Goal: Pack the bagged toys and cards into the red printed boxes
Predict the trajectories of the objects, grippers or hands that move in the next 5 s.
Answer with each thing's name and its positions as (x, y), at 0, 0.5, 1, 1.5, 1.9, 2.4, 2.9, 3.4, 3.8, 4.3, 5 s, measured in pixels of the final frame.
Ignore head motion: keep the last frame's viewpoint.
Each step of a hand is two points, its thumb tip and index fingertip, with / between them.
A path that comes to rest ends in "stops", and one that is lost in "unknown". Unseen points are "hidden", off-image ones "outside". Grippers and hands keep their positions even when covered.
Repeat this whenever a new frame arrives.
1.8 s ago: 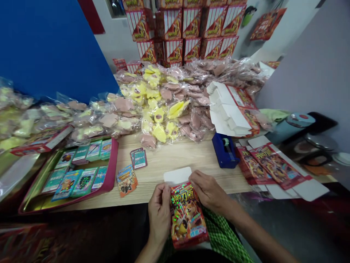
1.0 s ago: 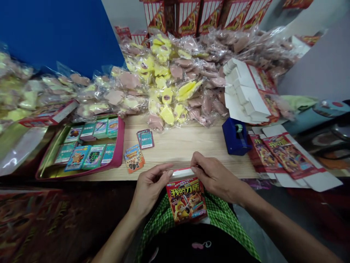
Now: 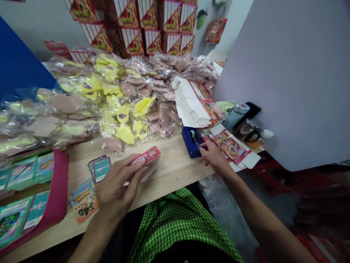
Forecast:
red printed box: (145, 163) (148, 159) (146, 160) (149, 160) (140, 161) (141, 158) (139, 163) (160, 173) (151, 168) (151, 176) (158, 168)
bagged pink toy: hidden hidden hidden hidden hidden hidden hidden (171, 128) (163, 148) (172, 157) (163, 153)
left hand: (139, 171)/(142, 163) (140, 165)/(146, 156) (139, 164)/(144, 158) (138, 166)/(144, 161) (136, 166)/(134, 158) (138, 164)/(142, 156) (127, 154)/(127, 152) (155, 181)/(151, 169) (158, 181)/(146, 157) (156, 191)/(149, 160) (170, 183)/(154, 149)

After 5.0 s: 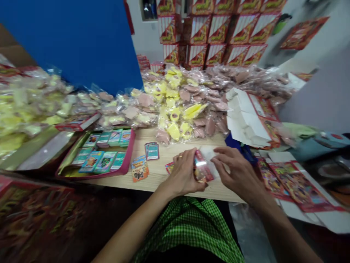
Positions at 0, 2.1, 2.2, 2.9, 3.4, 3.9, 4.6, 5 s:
red printed box: (200, 167) (208, 165) (205, 161) (194, 154) (172, 153) (174, 155) (185, 163) (179, 163)
shiny teal card: hidden hidden (235, 143) (203, 142) (189, 141) (177, 140) hidden hidden
orange picture card: hidden hidden (245, 131) (212, 146) (198, 152) (194, 188) (187, 164) (182, 146)
left hand: (208, 186)/(201, 149) (208, 182)/(208, 153) (208, 178)/(206, 147) (205, 160)/(185, 133) (190, 161)/(168, 136) (177, 150)/(170, 140) (181, 162)/(179, 146) (176, 159)/(170, 142)

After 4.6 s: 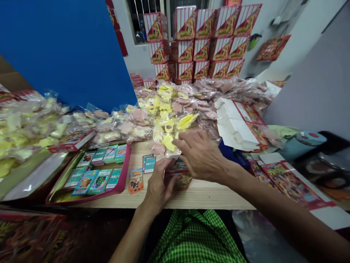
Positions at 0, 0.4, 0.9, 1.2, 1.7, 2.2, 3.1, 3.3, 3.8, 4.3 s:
red printed box: (179, 176) (174, 176) (174, 175) (174, 177) (175, 179) (179, 180) (195, 168) stops
orange picture card: (183, 177) (175, 159) (175, 163) (175, 167) hidden hidden hidden hidden hidden hidden
left hand: (176, 175)/(172, 159) (171, 173)/(163, 156) (171, 173)/(162, 155) (162, 175)/(162, 166) (161, 181)/(167, 175) (169, 184)/(173, 177) (187, 169)/(190, 163) (187, 170)/(189, 163) (186, 171)/(191, 166) (186, 173)/(191, 169)
right hand: (183, 156)/(175, 147) (189, 171)/(177, 158) (186, 167)/(180, 164) (192, 172)/(185, 166) (192, 179)/(183, 173) (192, 180)/(188, 185) unknown

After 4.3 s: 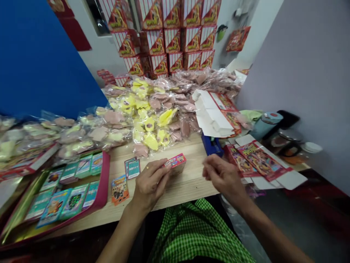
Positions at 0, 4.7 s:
red printed box: (175, 164) (14, 156)
red printed box: (262, 160) (195, 177)
left hand: (167, 171)/(171, 167) (182, 188)/(184, 172)
right hand: (205, 164)/(205, 169) (189, 166)/(188, 164)

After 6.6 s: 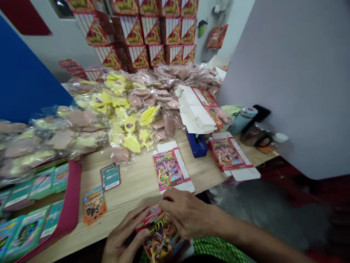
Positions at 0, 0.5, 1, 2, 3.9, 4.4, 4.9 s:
red printed box: (161, 234) (140, 186) (141, 188) (148, 181) (88, 160) stops
red printed box: (171, 169) (171, 169) (171, 169) (171, 169) hidden hidden (160, 203)
left hand: (147, 227)/(150, 213) (127, 194)/(126, 181) (135, 197)/(135, 190) (132, 204)/(139, 191) unknown
right hand: (169, 219)/(164, 218) (204, 146)/(203, 148) (204, 155)/(208, 159) (141, 198)/(141, 162) unknown

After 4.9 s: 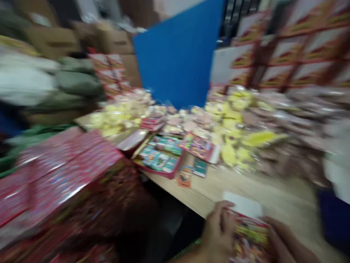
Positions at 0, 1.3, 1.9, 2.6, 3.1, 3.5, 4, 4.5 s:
red printed box: (249, 234) outside (275, 209) (275, 207) (267, 204) (271, 200) (248, 197) (277, 246)
left hand: (239, 216)/(236, 209) (235, 246)/(243, 243) (260, 204)/(275, 205) (261, 209)/(274, 211) (260, 208)/(273, 206) (276, 206)/(269, 204) (235, 178)/(226, 177) (243, 240)/(257, 219)

